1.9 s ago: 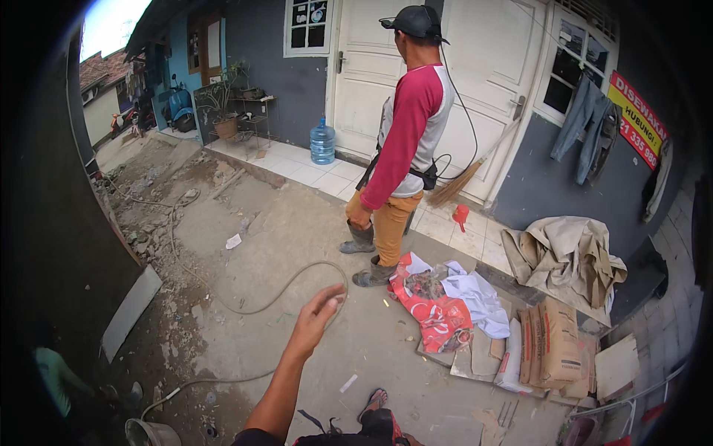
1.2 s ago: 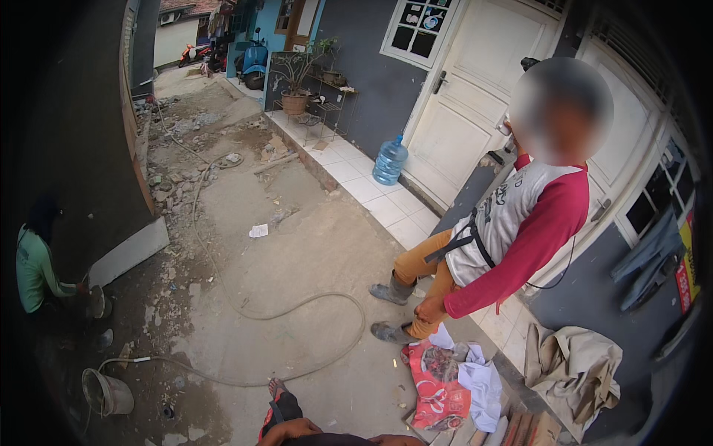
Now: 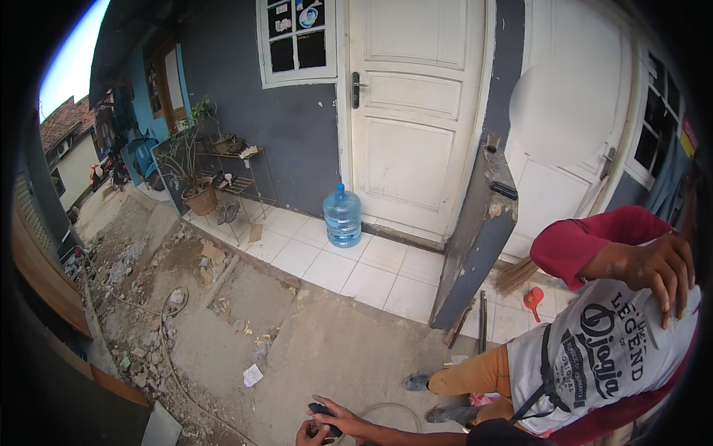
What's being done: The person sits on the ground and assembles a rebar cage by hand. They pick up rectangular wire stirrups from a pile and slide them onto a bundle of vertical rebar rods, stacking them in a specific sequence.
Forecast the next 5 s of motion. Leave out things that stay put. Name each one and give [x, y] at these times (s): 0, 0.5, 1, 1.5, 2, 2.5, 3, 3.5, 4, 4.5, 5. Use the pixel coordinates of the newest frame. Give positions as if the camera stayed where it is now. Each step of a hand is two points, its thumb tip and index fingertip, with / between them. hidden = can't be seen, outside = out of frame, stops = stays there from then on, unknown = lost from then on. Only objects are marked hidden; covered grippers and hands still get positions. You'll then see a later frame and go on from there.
small black handheld device: [324, 418] [367, 329] [431, 312] [484, 177] [499, 173] [499, 173] hidden hidden hidden hidden hidden
left hand: [327, 426]/[326, 419] [361, 331]/[353, 329] [433, 310]/[436, 299] [487, 188]/[482, 178] [487, 170]/[479, 168] [398, 362]/[392, 360] [370, 441]/[378, 437] outside outside unknown
right hand: [319, 414]/[316, 397] [376, 322]/[374, 323] [443, 324]/[436, 331] [483, 338]/[488, 345] [300, 445]/[299, 444] [281, 393]/[282, 392] outside/[287, 445] outside outside unknown

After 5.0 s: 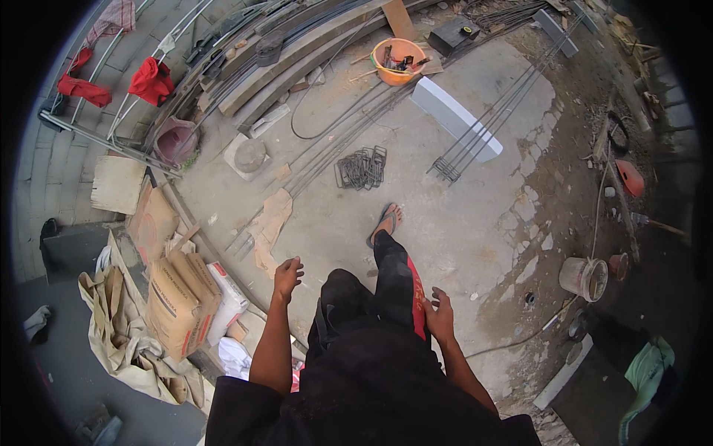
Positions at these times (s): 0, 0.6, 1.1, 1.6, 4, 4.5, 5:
bunch of rectangular wire stirrups: hidden hidden hidden hidden hidden [384, 172] [390, 155]
left hand: [298, 258]/[299, 260] [370, 156]/[365, 157] [372, 149]/[369, 148] [366, 151]/[361, 151] [369, 163]/[366, 167] [382, 168]/[381, 173] [383, 157]/[386, 157]
right hand: [425, 299]/[436, 288] [383, 200]/[393, 189] [428, 166]/[431, 160] [447, 163]/[448, 160] [383, 164]/[383, 169] [383, 178]/[391, 172] [390, 167]/[391, 165]

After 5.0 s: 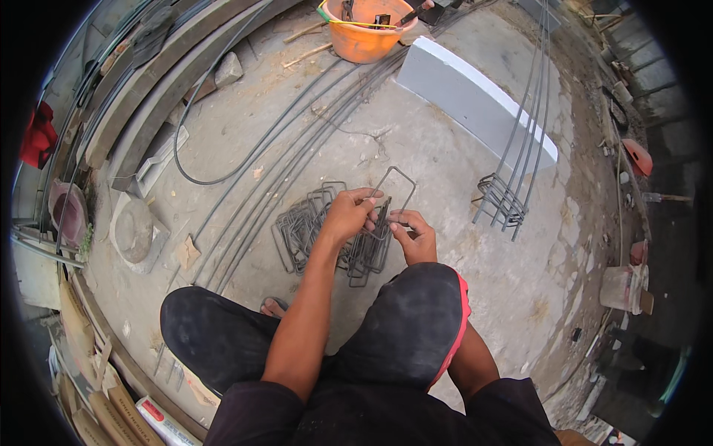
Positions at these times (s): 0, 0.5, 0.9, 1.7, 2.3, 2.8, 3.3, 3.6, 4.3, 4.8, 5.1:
bunch of rectangular wire stirrups: [390, 195] [342, 189] [338, 191] [323, 194] [322, 195] [344, 191] [322, 203] [296, 214] [315, 199] [308, 206] [299, 213]
left hand: [375, 203]/[380, 200] [337, 181]/[348, 178] [331, 178]/[343, 177] [326, 181]/[334, 181] [323, 177]/[331, 174] [344, 179]/[355, 176] [329, 193]/[331, 187] [301, 204]/[305, 194] [313, 179]/[320, 171] [304, 186]/[310, 179] [300, 198]/[306, 190]
right hand: [394, 225]/[392, 216] [381, 206]/[388, 210] [399, 191]/[389, 188] [379, 205]/[379, 204] [409, 181]/[409, 196] [382, 191]/[385, 205] [378, 186]/[380, 186] [353, 204]/[352, 200] [406, 174]/[395, 165] [416, 167]/[417, 164] [415, 173]/[422, 177]

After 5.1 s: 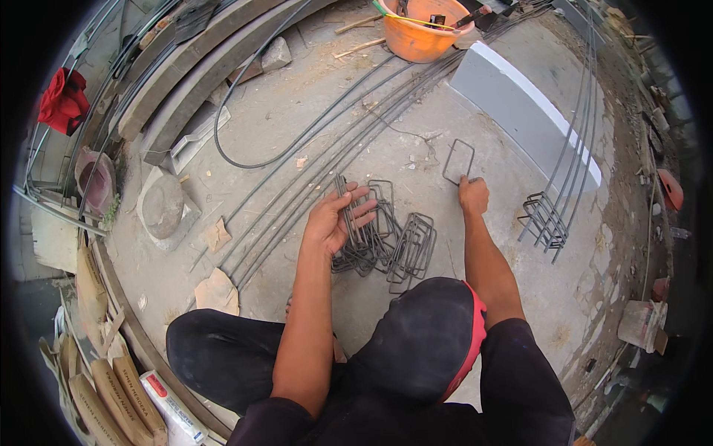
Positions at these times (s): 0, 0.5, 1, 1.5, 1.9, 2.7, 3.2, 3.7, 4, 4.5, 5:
bunch of rectangular wire stirrups: [346, 209] [365, 209] [371, 202] [362, 194] [395, 206] [408, 209] [471, 239] [535, 252] [544, 249] [547, 251] [543, 241]
left hand: [350, 193]/[356, 186] [370, 190]/[374, 189] [377, 180]/[381, 180] [362, 179]/[370, 176] [396, 189]/[404, 187] [409, 189]/[416, 186] [478, 235]/[479, 234] [538, 250]/[536, 249] [546, 249]/[544, 254] [519, 245]/[516, 224] [524, 234]/[512, 208]
right hand: [465, 182]/[472, 187] [456, 196]/[457, 195] [410, 240]/[420, 240] [454, 222]/[452, 226] [411, 213]/[408, 217] [412, 244]/[422, 235] [474, 270]/[486, 259] [544, 276]/[550, 269] [552, 272]/[556, 267] [558, 268]/[561, 261] [553, 262]/[556, 258]

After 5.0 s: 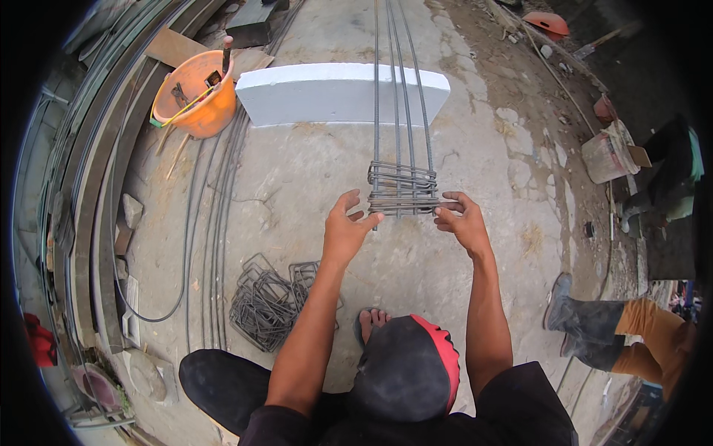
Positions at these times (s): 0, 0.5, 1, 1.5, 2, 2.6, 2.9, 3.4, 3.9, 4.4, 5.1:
bunch of rectangular wire stirrups: [405, 204] [402, 175] [399, 125] [394, 101] stops
stack of rectangular wire stirrups: [402, 178] [401, 162] [399, 115] [394, 91] stops
bunch of rectangular wire stirrups: hidden hidden hidden hidden [309, 280] [297, 275] [280, 290] [252, 298] [263, 286] [246, 292] [231, 286]
left hand: [379, 215]/[356, 198] [389, 177]/[362, 175] [389, 125]/[369, 133] [317, 115]/[314, 130] [275, 278]/[282, 285] [271, 268]/[290, 268] [259, 274]/[277, 274] [233, 286]/[247, 279] [241, 276]/[253, 262] [230, 281]/[236, 271] [221, 280]/[228, 271]
right hand: [437, 210]/[443, 198] [430, 180]/[435, 174] [424, 133]/[426, 133] [450, 144]/[450, 147] [309, 291]/[317, 284] [286, 280]/[289, 282] [317, 256]/[318, 252] [345, 251]/[337, 246] [295, 305]/[286, 297] [308, 282]/[311, 273] [319, 269]/[322, 273]

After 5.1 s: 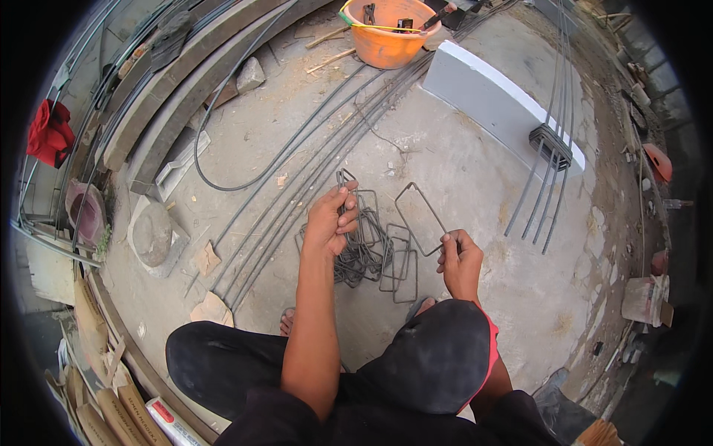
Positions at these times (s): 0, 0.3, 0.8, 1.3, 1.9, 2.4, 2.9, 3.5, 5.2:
bunch of rectangular wire stirrups: [344, 201] [351, 196] [358, 221] [349, 217] [360, 207] [356, 215] [362, 214] [365, 213] [379, 219]
left hand: [344, 188]/[353, 185] [349, 186]/[359, 184] [361, 200]/[368, 198] [351, 195]/[353, 189] [360, 189]/[370, 185] [358, 191]/[367, 188] [359, 190]/[375, 189] [369, 198]/[371, 189] [379, 199]/[389, 196]
right hand: [442, 237]/[439, 242] [417, 228]/[410, 233] [389, 243]/[383, 250] [384, 259]/[396, 263] [446, 230]/[446, 233] [436, 217]/[429, 209] [420, 214]/[410, 206] [401, 278]/[408, 271] [395, 238]/[407, 230]

